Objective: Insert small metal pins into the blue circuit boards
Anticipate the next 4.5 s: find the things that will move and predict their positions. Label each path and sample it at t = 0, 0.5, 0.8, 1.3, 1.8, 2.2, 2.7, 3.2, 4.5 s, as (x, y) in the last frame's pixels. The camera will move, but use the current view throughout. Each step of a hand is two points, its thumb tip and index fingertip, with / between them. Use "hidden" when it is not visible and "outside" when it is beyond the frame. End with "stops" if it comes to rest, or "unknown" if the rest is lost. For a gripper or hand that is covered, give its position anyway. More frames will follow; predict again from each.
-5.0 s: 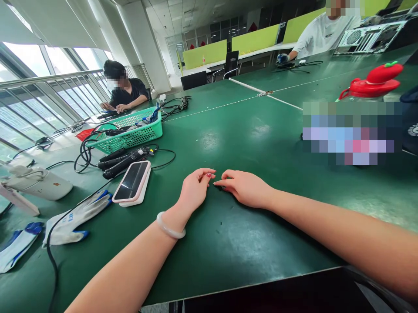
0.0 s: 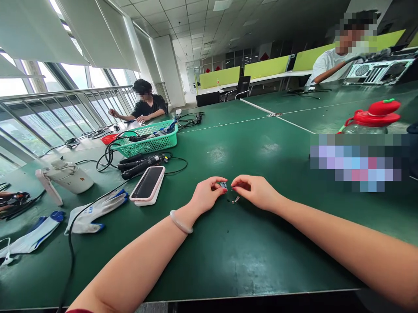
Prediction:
right hand: (235, 189)/(232, 190) (233, 189)/(231, 188) (234, 188)/(231, 188) (233, 189)/(231, 190) (234, 201)/(233, 201) (234, 200)/(233, 204) (232, 198)/(233, 203) (237, 190)/(234, 195) (237, 199)/(236, 199)

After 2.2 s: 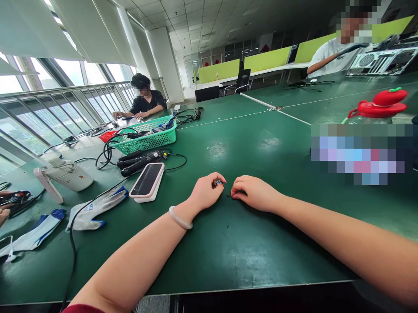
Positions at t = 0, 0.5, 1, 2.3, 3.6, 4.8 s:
small blue circuit board: (218, 183) (220, 181) (223, 182) (224, 183) (229, 189) (223, 180)
small silver metal pin: hidden hidden hidden (235, 194) hidden (231, 187)
left hand: (221, 186)/(225, 184) (223, 184)/(227, 181) (226, 187)/(226, 182) (227, 190)/(223, 184) (235, 196)/(230, 189) (226, 186)/(221, 180)
right hand: (233, 195)/(232, 199) (231, 193)/(233, 198) (236, 185)/(234, 190) (236, 193)/(236, 194) (231, 187)/(232, 190) (233, 185)/(230, 188)

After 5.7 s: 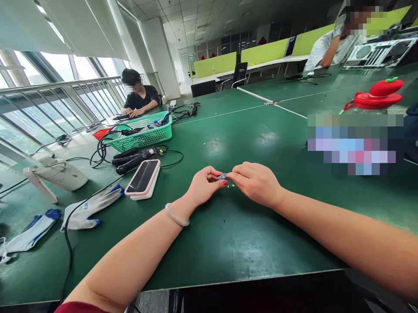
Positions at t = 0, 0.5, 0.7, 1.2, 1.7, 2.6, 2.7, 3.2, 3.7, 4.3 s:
small silver metal pin: (232, 186) (232, 186) (232, 186) (232, 186) (229, 191) (231, 174) (230, 180) hidden hidden hidden
left hand: (229, 183)/(220, 178) (228, 181)/(220, 177) (228, 182)/(220, 177) (227, 177)/(220, 174) (227, 179)/(222, 176) (231, 189)/(223, 181) (232, 190)/(224, 182) (231, 190)/(225, 182) (230, 181)/(231, 174) (185, 171)/(190, 167)
right hand: (234, 176)/(230, 177) (233, 177)/(230, 178) (232, 178)/(228, 179) (231, 186)/(229, 180) (230, 186)/(231, 190) (238, 172)/(238, 177) (236, 175)/(234, 180) (232, 178)/(229, 181) (226, 184)/(230, 183) (229, 182)/(232, 184)

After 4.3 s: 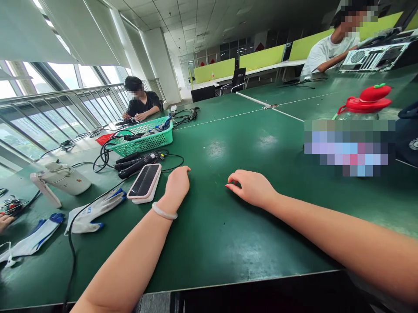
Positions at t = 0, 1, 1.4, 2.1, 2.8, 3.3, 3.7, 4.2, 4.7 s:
left hand: (186, 175)/(191, 171) (190, 171)/(192, 168) (222, 180)/(225, 174) (221, 185)/(224, 176) (225, 188)/(228, 178) (225, 190)/(227, 177) (221, 186)/(223, 179) (222, 183)/(222, 176) (227, 188)/(224, 181)
right hand: (228, 185)/(231, 187) (228, 186)/(229, 189) (226, 192)/(221, 187) (230, 184)/(227, 184) (229, 184)/(227, 182) (228, 186)/(228, 181) (237, 188)/(236, 187) (234, 184)/(236, 189) (230, 183)/(228, 186)

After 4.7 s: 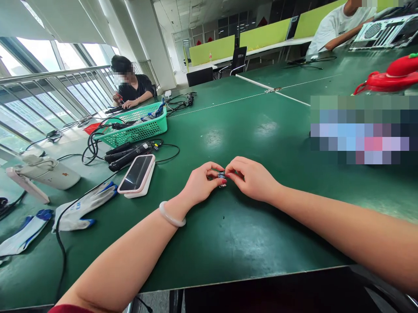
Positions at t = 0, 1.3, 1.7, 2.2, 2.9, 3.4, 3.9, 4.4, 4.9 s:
small blue circuit board: (221, 176) (218, 175) (218, 176) (219, 176) (223, 180) (210, 168) (214, 172) (220, 174) (219, 173)
left hand: (226, 181)/(223, 172) (221, 181)/(217, 173) (221, 182)/(218, 175) (222, 182)/(218, 176) (230, 188)/(221, 180) (214, 172)/(209, 168) (217, 178)/(211, 173) (225, 182)/(217, 176) (225, 176)/(217, 173)
right hand: (229, 175)/(227, 178) (231, 181)/(231, 186) (232, 181)/(232, 186) (232, 176)/(233, 181) (227, 178)/(229, 181) (221, 185)/(220, 186) (223, 186)/(223, 185) (226, 173)/(225, 176) (229, 172)/(224, 175)

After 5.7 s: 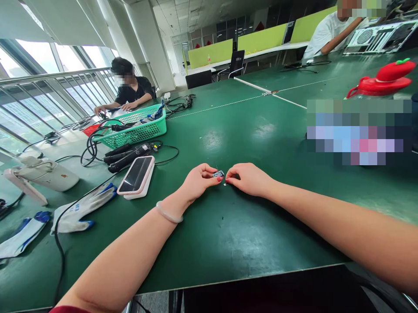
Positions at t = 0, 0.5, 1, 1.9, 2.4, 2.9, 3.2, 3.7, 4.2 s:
small silver metal pin: (225, 183) (228, 171) hidden hidden hidden hidden hidden hidden hidden
left hand: (224, 181)/(216, 174) (225, 185)/(218, 178) (225, 186)/(217, 179) (223, 178)/(223, 172) (169, 171)/(175, 168) (174, 168)/(177, 166) (177, 162)/(182, 160) (221, 170)/(225, 166) (219, 169)/(223, 167)
right hand: (228, 179)/(228, 184) (234, 168)/(233, 173) (227, 175)/(225, 178) (221, 182)/(227, 181) (231, 168)/(236, 174) (233, 168)/(233, 170) (230, 174)/(228, 174) (224, 186)/(219, 179) (226, 183)/(223, 187)

